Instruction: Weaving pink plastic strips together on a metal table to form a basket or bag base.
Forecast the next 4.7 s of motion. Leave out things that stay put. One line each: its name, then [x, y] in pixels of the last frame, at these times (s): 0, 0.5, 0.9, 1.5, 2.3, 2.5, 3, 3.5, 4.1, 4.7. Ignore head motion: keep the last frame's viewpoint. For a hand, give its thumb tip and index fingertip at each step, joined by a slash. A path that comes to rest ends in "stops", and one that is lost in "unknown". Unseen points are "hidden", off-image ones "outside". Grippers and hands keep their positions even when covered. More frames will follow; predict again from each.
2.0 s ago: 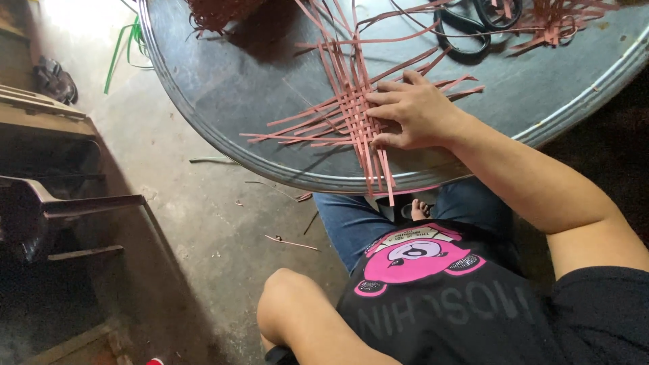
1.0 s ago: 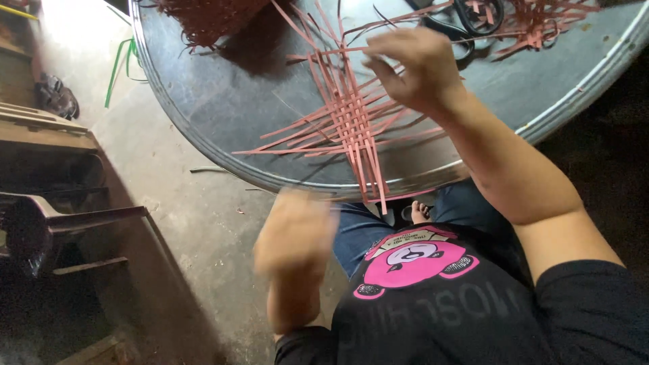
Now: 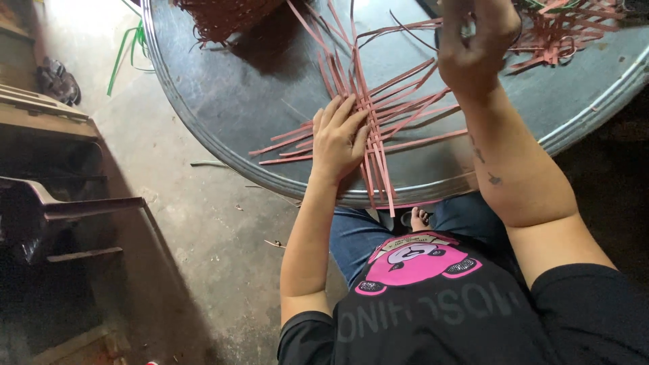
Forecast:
woven pink strip base: [360, 120] [360, 124] [359, 125] [362, 123] [371, 125] [374, 121] [372, 118] [363, 119] [391, 148] [404, 151]
flat pink plastic strip: [392, 78] [442, 113] [365, 139] [386, 132] [409, 72] [391, 70] [408, 87] [442, 53] [431, 92] [422, 122]
left hand: [367, 127]/[367, 112] [362, 121]/[361, 110] [342, 143]/[332, 139] [350, 163]/[355, 145] [377, 93]/[379, 85] [376, 92]/[381, 81] [367, 90]/[377, 84] [345, 130]/[356, 115] [386, 172]/[373, 165] [414, 173]/[403, 148]
right hand: outside [441, 100]/[438, 96] [378, 160]/[390, 125] [400, 132]/[400, 121] [396, 99]/[399, 121] [388, 91]/[391, 67] [402, 93]/[401, 62] [436, 45]/[461, 2] [514, 28]/[517, 22] [450, 130]/[442, 120]

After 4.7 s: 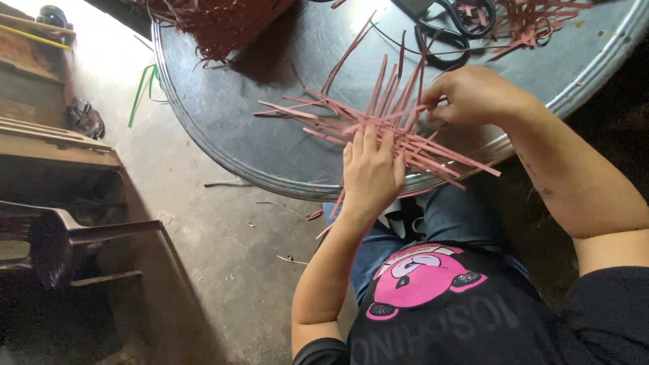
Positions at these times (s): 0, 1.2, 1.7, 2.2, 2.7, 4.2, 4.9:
woven pink strip base: [387, 137] [393, 138] [395, 141] [396, 142] [396, 140] [363, 129] [368, 107]
flat pink plastic strip: [406, 112] [425, 143] [424, 147] [427, 148] [427, 146] [379, 92] [394, 128]
left hand: [400, 158]/[388, 135] [406, 170]/[400, 139] [407, 167]/[402, 138] [403, 172]/[401, 141] [399, 170]/[402, 139] [383, 162]/[383, 134] [383, 123]/[382, 102]
right hand: [432, 115]/[425, 108] [435, 138]/[427, 136] [436, 135]/[429, 135] [426, 134]/[429, 135] [423, 133]/[428, 130] [382, 114]/[389, 84] [411, 94]/[412, 92]

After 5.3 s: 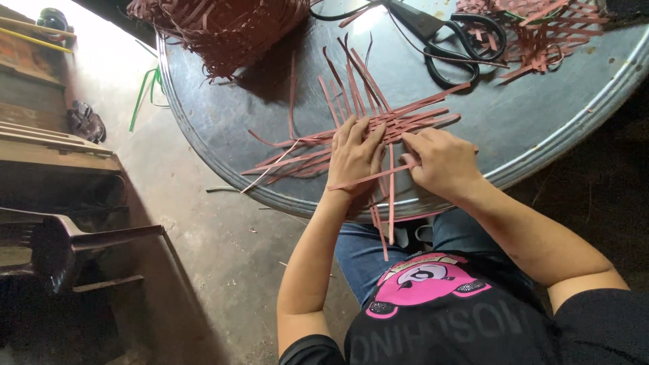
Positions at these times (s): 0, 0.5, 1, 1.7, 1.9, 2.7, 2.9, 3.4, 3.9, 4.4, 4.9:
flat pink plastic strip: [402, 168] [398, 167] [398, 165] [398, 162] [398, 163] [399, 152] [411, 105] hidden hidden hidden hidden
thin curved pink plastic strip: [438, 58] [438, 58] [438, 58] [438, 58] [438, 58] [438, 58] [438, 58] [421, 48] [424, 52] [396, 61] [375, 63]
left hand: [383, 144]/[384, 125] [394, 150]/[387, 124] [392, 147]/[397, 121] [394, 145]/[390, 125] [396, 145]/[389, 125] [392, 144]/[387, 127] [394, 143]/[389, 128] stops
right hand: [405, 155]/[404, 135] [403, 153]/[403, 144] [402, 159]/[401, 142] [400, 159]/[404, 138] [400, 159]/[402, 140] [402, 161]/[399, 138] [421, 100]/[409, 93] [414, 27]/[418, 29] [430, 37]/[427, 36] [405, 67]/[397, 64] [389, 65]/[374, 67]

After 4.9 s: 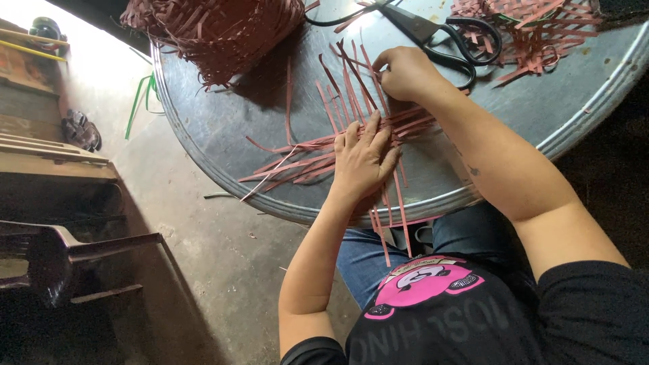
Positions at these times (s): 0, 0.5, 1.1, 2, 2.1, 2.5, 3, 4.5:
thin curved pink plastic strip: [373, 69] [378, 65] [380, 99] [370, 88] [370, 88] [372, 82] stops
left hand: [398, 151]/[389, 129] [398, 153]/[390, 128] [399, 152]/[390, 128] [398, 151]/[391, 128] [398, 152]/[390, 128] [398, 151]/[390, 128] [397, 151]/[389, 127] [346, 119]/[344, 115]
right hand: [387, 71]/[373, 72] [386, 71]/[382, 70] [401, 87]/[385, 98] [377, 112]/[374, 114] [378, 109]/[374, 111] [383, 104]/[382, 100] [382, 104]/[382, 102] [376, 118]/[374, 117]

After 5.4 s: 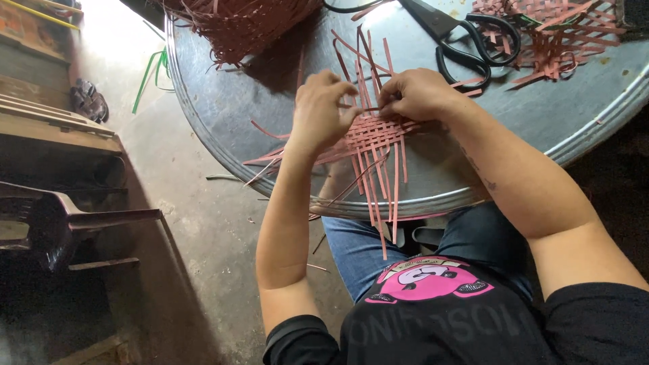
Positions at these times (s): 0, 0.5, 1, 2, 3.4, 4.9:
woven pink strip base: [373, 133] [373, 133] [373, 134] [378, 132] [379, 128] [386, 129]
left hand: [359, 108]/[355, 97] [357, 87]/[367, 90] [377, 79]/[378, 86] [374, 112]/[368, 109] [389, 132]/[374, 111] [391, 132]/[377, 113]
right hand: [384, 109]/[378, 109] [385, 117]/[385, 108] [386, 115]/[384, 109] [384, 106]/[386, 103] [397, 106]/[391, 101] [417, 118]/[409, 110]

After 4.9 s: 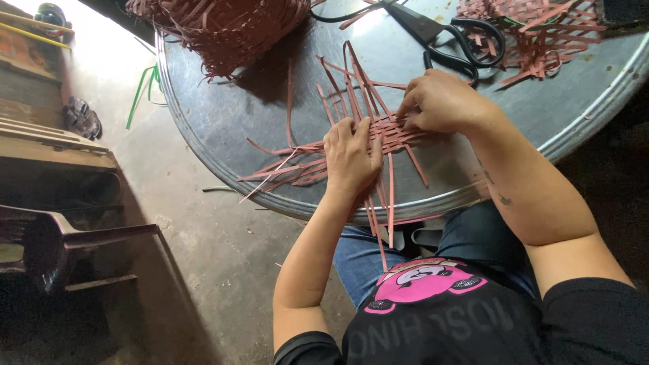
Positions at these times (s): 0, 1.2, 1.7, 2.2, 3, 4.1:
right hand: [406, 123]/[399, 116] [404, 125]/[397, 116] [399, 127]/[393, 116] [399, 128]/[393, 113] [399, 130]/[392, 118] [386, 126]/[382, 115]

